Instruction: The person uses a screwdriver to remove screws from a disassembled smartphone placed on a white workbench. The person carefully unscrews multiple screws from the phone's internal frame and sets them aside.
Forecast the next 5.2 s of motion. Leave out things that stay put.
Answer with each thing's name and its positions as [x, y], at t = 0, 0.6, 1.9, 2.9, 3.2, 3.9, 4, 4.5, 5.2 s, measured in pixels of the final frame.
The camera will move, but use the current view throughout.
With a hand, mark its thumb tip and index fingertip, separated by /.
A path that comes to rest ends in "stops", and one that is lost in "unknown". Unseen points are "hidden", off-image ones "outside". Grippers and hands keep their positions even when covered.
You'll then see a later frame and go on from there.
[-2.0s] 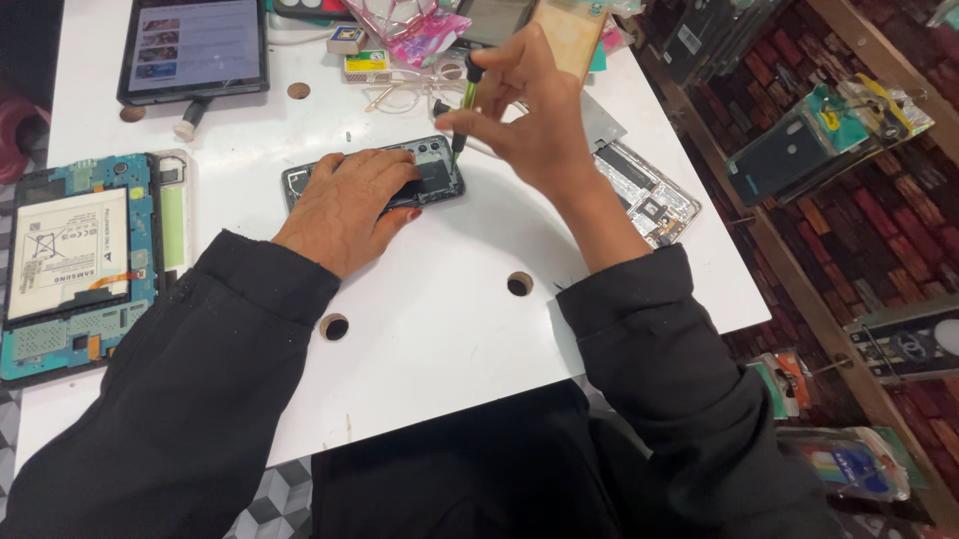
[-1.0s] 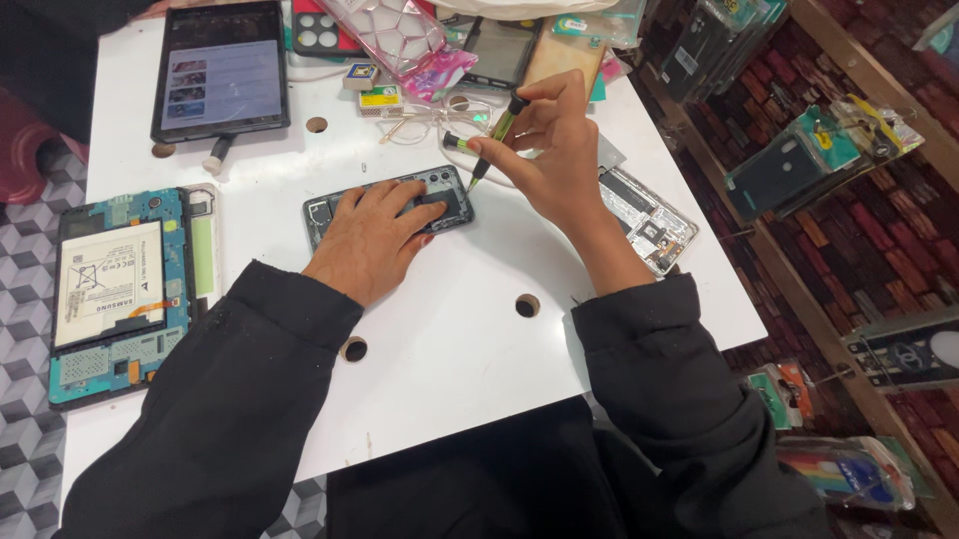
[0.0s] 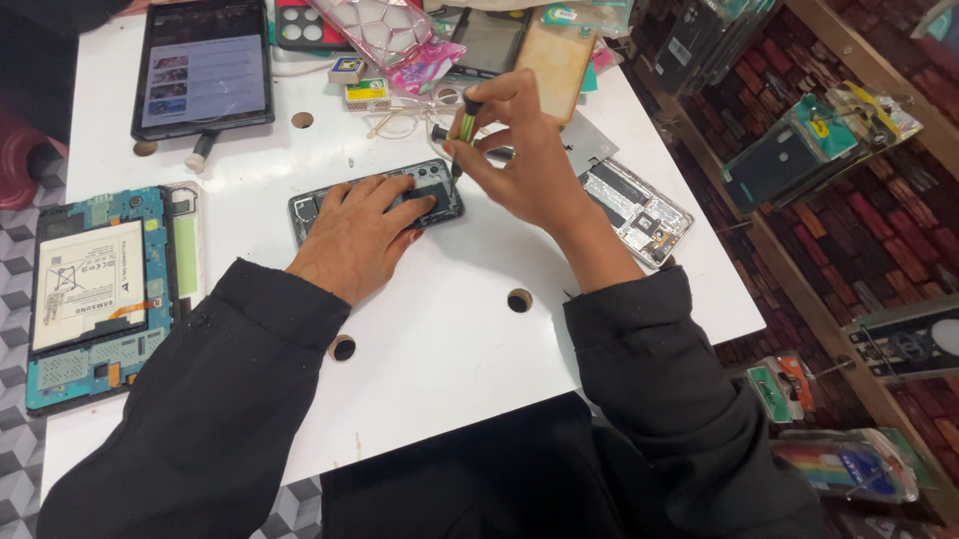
green and black screwdriver: [463, 138] [455, 143] [460, 140] [456, 136] [454, 133] [430, 141] [421, 146] [416, 144] [413, 143]
opened black smartphone: [378, 202] [378, 202] [378, 202] [372, 211] [378, 211] [430, 225] stops
left hand: [416, 235]/[429, 202] [415, 235]/[429, 202] [416, 236]/[429, 201] [296, 244]/[301, 195] [303, 243]/[310, 196] [354, 259]/[360, 211] stops
right hand: [447, 144]/[479, 92] [446, 155]/[468, 97] [458, 127]/[475, 93] [441, 146]/[474, 96] [457, 141]/[464, 79] [420, 159]/[436, 79] [412, 180]/[420, 88] [418, 194]/[411, 78] [416, 195]/[409, 80]

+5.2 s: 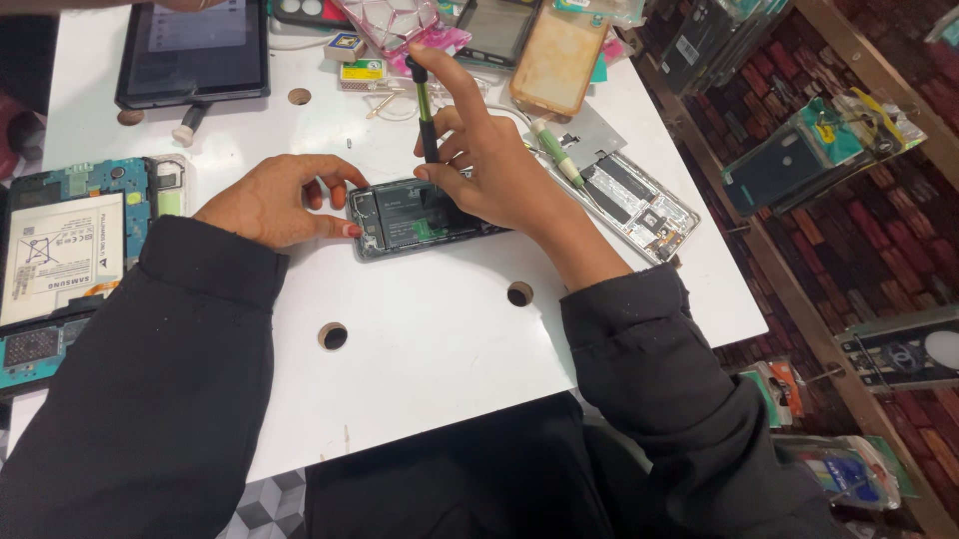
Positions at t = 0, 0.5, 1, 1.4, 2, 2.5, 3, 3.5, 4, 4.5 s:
green and black screwdriver: [426, 120] [425, 121] [424, 120] [424, 121] [424, 121] [387, 145] [382, 150] [348, 167] [354, 157] [354, 157]
left hand: [354, 243]/[363, 192] [356, 243]/[362, 193] [355, 243]/[361, 191] [354, 242]/[361, 192] [353, 242]/[360, 192] [353, 274]/[358, 196] [360, 275]/[362, 196] stops
right hand: [425, 176]/[426, 52] [423, 176]/[423, 51] [422, 175]/[422, 51] [420, 176]/[423, 51] [423, 176]/[423, 52] [369, 192]/[409, 83] [371, 193]/[396, 84] [335, 200]/[320, 117] [368, 185]/[342, 104] [366, 182]/[344, 106]

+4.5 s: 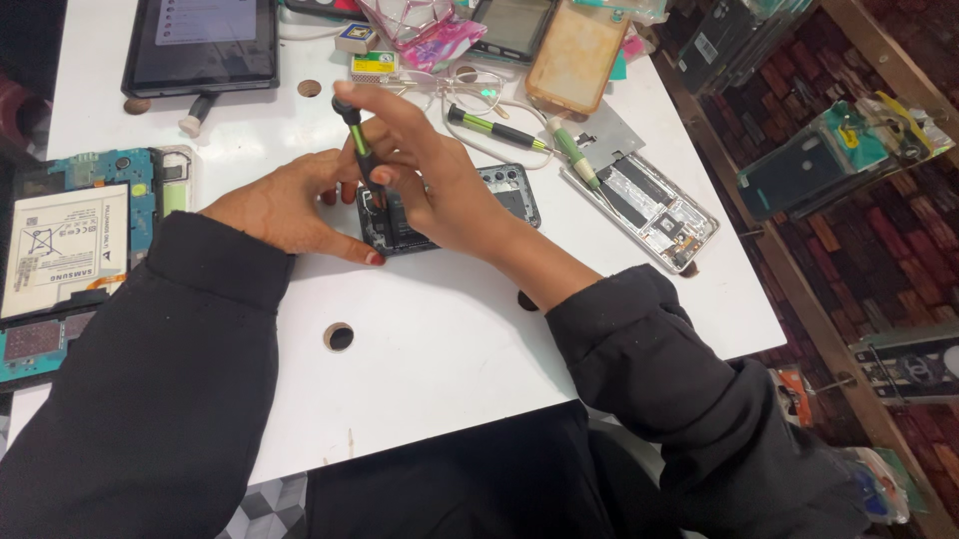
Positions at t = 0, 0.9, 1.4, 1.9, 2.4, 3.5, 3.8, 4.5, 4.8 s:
left hand: [372, 270]/[360, 203] [374, 269]/[373, 189] [370, 269]/[367, 189] [370, 270]/[371, 187] [369, 271]/[366, 181] [369, 270]/[366, 189] [370, 269]/[366, 176] [369, 269]/[359, 196] [370, 269]/[352, 206]
right hand: [374, 178]/[354, 101] [369, 185]/[362, 96] [400, 174]/[369, 91] [377, 173]/[370, 105] [377, 161]/[375, 91] [369, 174]/[373, 90] [387, 173]/[374, 86] [388, 176]/[367, 98] [363, 186]/[352, 103]

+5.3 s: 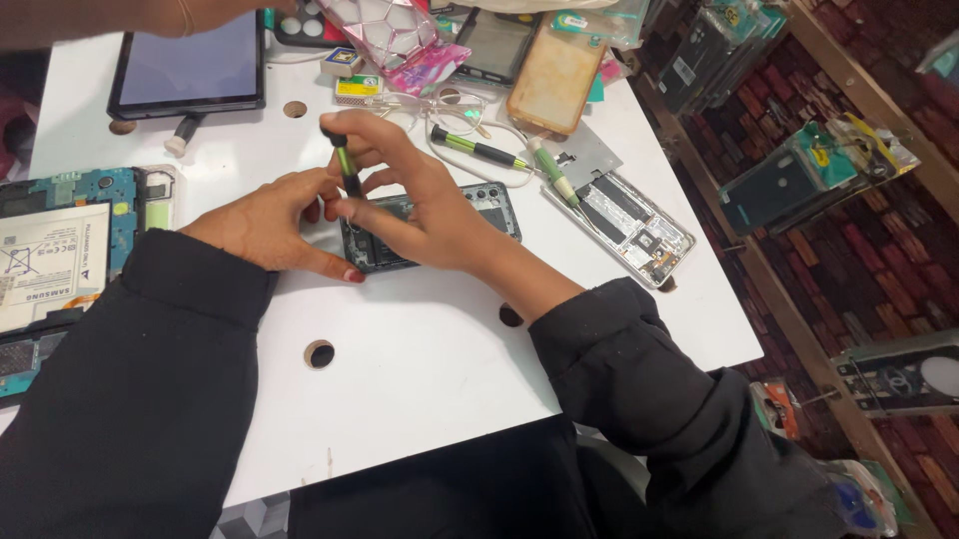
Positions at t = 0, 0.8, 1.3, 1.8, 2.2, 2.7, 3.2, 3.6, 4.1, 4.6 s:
green and black screwdriver: [349, 177] [362, 169] [363, 169] [356, 172] [351, 180] [346, 186] [353, 179] [364, 168] [374, 163] [372, 167]
left hand: [356, 285]/[344, 215] [353, 288]/[356, 209] [353, 276]/[360, 203] [361, 260]/[351, 219] [369, 286]/[366, 215] [369, 284]/[353, 236] [368, 282]/[350, 238] [367, 284]/[342, 236] [367, 286]/[359, 211] [370, 287]/[363, 216]
right hand: [350, 210]/[335, 121] [377, 196]/[361, 111] [385, 198]/[367, 112] [361, 201]/[353, 115] [357, 196]/[337, 127] [341, 214]/[326, 141] [365, 198]/[348, 125] [356, 194]/[375, 108] [381, 183]/[382, 103] [381, 187]/[379, 108]

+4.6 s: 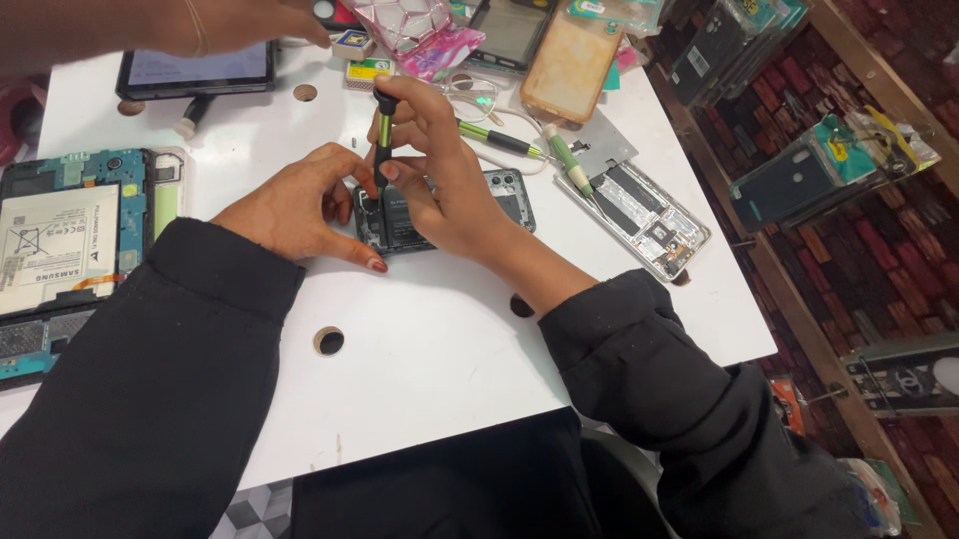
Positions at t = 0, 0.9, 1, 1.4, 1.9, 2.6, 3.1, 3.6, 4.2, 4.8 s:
green and black screwdriver: [384, 150] [385, 147] [385, 147] [374, 156] [362, 160] [367, 160] [365, 160] [364, 163] [367, 159] [374, 158]
left hand: [379, 274]/[372, 201] [378, 274]/[376, 203] [378, 273]/[376, 202] [379, 272]/[379, 194] [383, 273]/[383, 195] [383, 275]/[384, 190] [385, 271]/[377, 193] [383, 272]/[382, 187] [382, 275]/[392, 181] [379, 274]/[382, 178]
right hand: [392, 171]/[393, 87] [394, 170]/[395, 86] [393, 169]/[394, 85] [373, 180]/[370, 100] [366, 186]/[361, 124] [364, 182]/[361, 113] [365, 182]/[350, 115] [365, 192]/[354, 119] [377, 176]/[359, 96] [392, 178]/[378, 110]

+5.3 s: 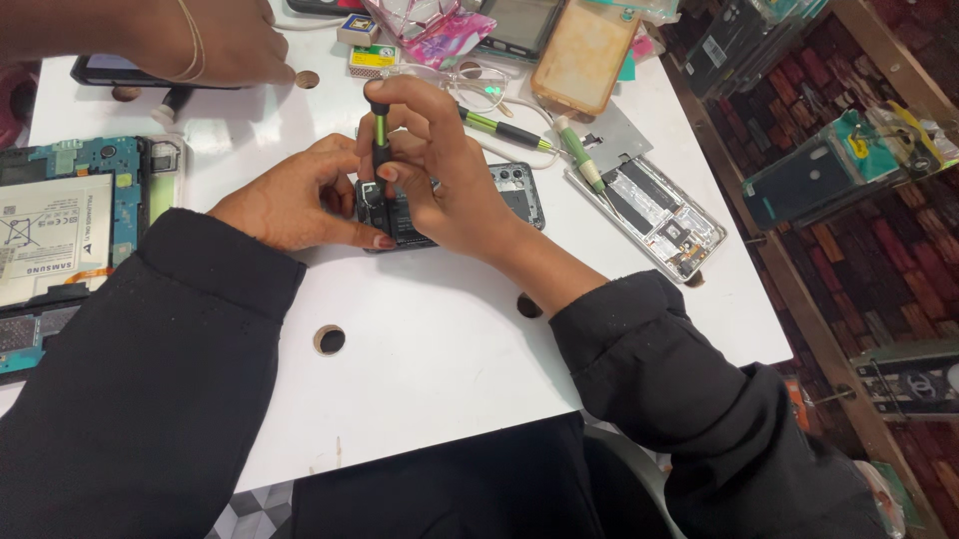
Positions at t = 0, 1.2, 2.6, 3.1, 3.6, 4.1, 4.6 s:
green and black screwdriver: [381, 147] [381, 147] [422, 105] [413, 111] [499, 65] [505, 73] [500, 75]
left hand: [387, 252]/[388, 195] [383, 225]/[384, 198] [334, 165]/[340, 159] [359, 189]/[358, 183] [276, 165]/[263, 169] [243, 143]/[251, 143] [274, 172]/[250, 167]
right hand: [399, 172]/[386, 98] [392, 171]/[387, 101] [417, 134]/[447, 55] [419, 146]/[424, 56] [514, 92]/[498, 8] [515, 101]/[501, 12] [497, 101]/[504, 10]

